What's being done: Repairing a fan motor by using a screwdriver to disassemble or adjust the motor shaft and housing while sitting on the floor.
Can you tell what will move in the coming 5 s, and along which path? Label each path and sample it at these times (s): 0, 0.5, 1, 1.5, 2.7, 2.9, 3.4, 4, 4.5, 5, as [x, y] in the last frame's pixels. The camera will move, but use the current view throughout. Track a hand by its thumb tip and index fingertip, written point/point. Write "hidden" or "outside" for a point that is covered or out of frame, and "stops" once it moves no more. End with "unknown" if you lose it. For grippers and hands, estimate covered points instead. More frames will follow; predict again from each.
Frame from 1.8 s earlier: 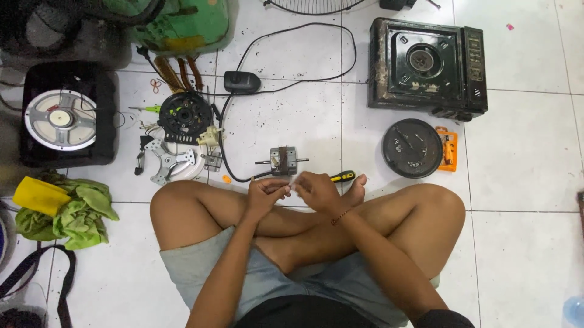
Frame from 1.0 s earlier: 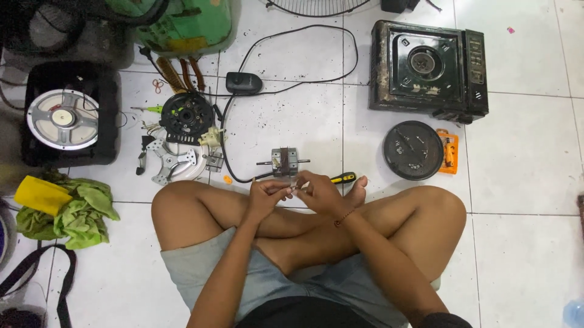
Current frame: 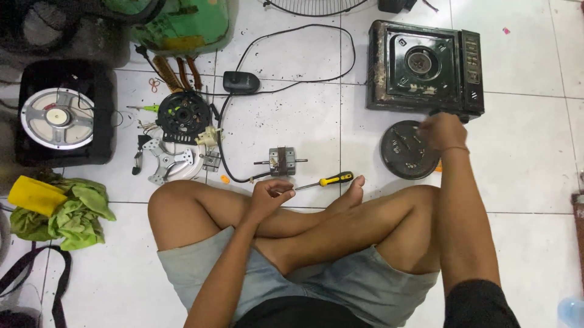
yellow and black screwdriver: [328, 181] [328, 181] [328, 181] [325, 181] [327, 168] [321, 171] [320, 173] [323, 183] [318, 179] [322, 173]
left hand: [294, 194]/[291, 186] [292, 195]/[293, 188] [270, 172]/[273, 173] [283, 175]/[279, 149] [280, 151]/[278, 145] [283, 154]/[280, 144] [273, 171]/[275, 166] [274, 176]/[277, 173] stops
right hand: [425, 131]/[421, 128] [429, 132]/[430, 134] [378, 141]/[378, 137] [336, 183]/[337, 177] [330, 172]/[331, 170] [322, 175]/[323, 172] [322, 177]/[323, 175] [321, 175]/[327, 189] [318, 181]/[322, 186] [319, 180]/[322, 169]

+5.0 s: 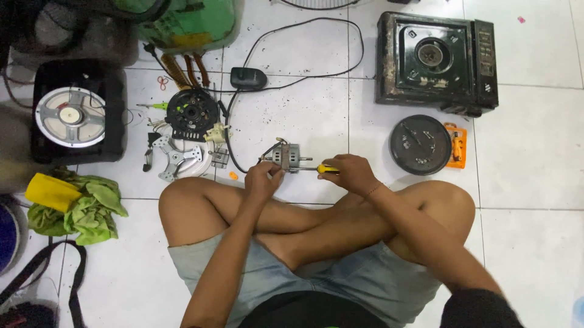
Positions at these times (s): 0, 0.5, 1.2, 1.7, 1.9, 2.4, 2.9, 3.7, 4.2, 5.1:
right hand: [322, 176]/[325, 165] [326, 172]/[332, 184] [332, 169]/[335, 174] [330, 167]/[337, 181] [326, 169]/[333, 169] [330, 169]/[337, 174] [333, 163]/[341, 171] [332, 174]/[334, 163] [330, 173]/[334, 170] [330, 177]/[334, 172]

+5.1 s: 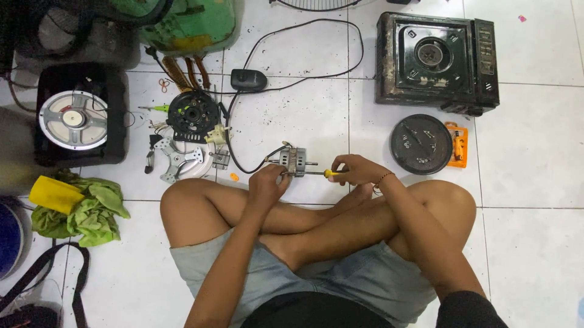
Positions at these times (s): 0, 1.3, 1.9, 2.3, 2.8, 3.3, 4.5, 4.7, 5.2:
yellow and black screwdriver: [329, 173] [346, 173] stops
right hand: [332, 179]/[335, 173] [309, 180]/[309, 174] [300, 173]/[298, 174] [303, 179]/[308, 178] [300, 179]/[298, 174] [300, 174]/[298, 170] [300, 173]/[305, 180] [302, 172]/[305, 180] [299, 184]/[300, 172]

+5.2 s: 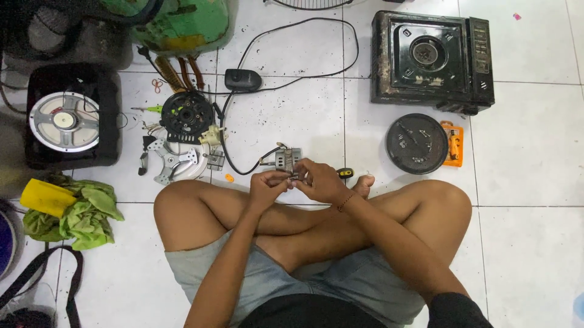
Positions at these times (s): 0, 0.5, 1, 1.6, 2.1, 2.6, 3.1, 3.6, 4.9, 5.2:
yellow and black screwdriver: [343, 173] [343, 173] [343, 173] [343, 173] [343, 173] [319, 180] [335, 155] [324, 168] [321, 175] [320, 174]
long thin metal bolt: [294, 178] [294, 178] [294, 175] [427, 134] hidden hidden hidden hidden hidden hidden
left hand: [289, 183]/[288, 175] [290, 182]/[289, 175] [291, 184]/[290, 173] [272, 173]/[271, 170] [278, 179]/[262, 164] [281, 178]/[272, 161] [279, 164]/[271, 171] [269, 157]/[263, 155] [275, 174]/[279, 170] [276, 173]/[280, 170]
right hand: [296, 183]/[297, 172] [298, 175]/[303, 182] [300, 179]/[298, 174] [429, 129]/[433, 131] [350, 143]/[347, 140] [331, 179]/[330, 173] [350, 166]/[351, 164] [330, 173]/[332, 171] [321, 168]/[329, 183] [321, 172]/[329, 181]

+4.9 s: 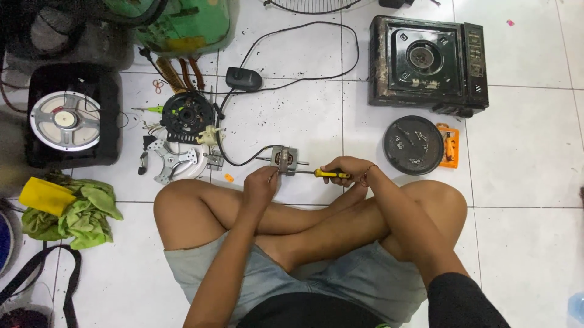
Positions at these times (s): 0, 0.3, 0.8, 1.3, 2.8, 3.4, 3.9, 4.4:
right hand: [321, 168]/[328, 183] [321, 172]/[329, 181] [326, 168]/[337, 185] [322, 173]/[333, 183] [331, 169]/[336, 164] [329, 165]/[334, 162] [330, 166]/[334, 160] [327, 163]/[335, 174]

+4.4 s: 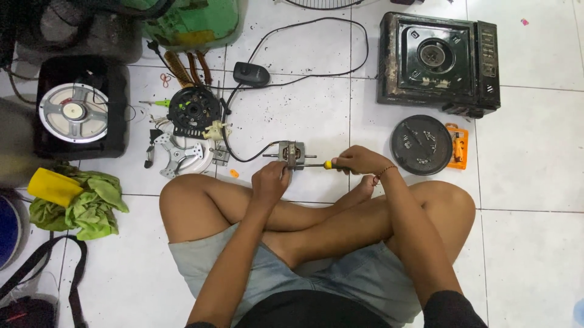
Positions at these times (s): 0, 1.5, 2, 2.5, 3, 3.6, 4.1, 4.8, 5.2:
yellow and black screwdriver: [329, 164] [334, 163] [347, 176] stops
left hand: [285, 169]/[286, 165] [282, 170]/[282, 166] [279, 177]/[277, 165] [284, 181]/[283, 169] [284, 180]/[284, 170] [283, 180]/[284, 170] [287, 177]/[288, 169] stops
right hand: [333, 160]/[341, 171] [338, 161]/[343, 168] [331, 168]/[333, 160] [301, 169]/[305, 168] [300, 168]/[305, 166] [301, 166]/[306, 163] [298, 169]/[294, 166] stops

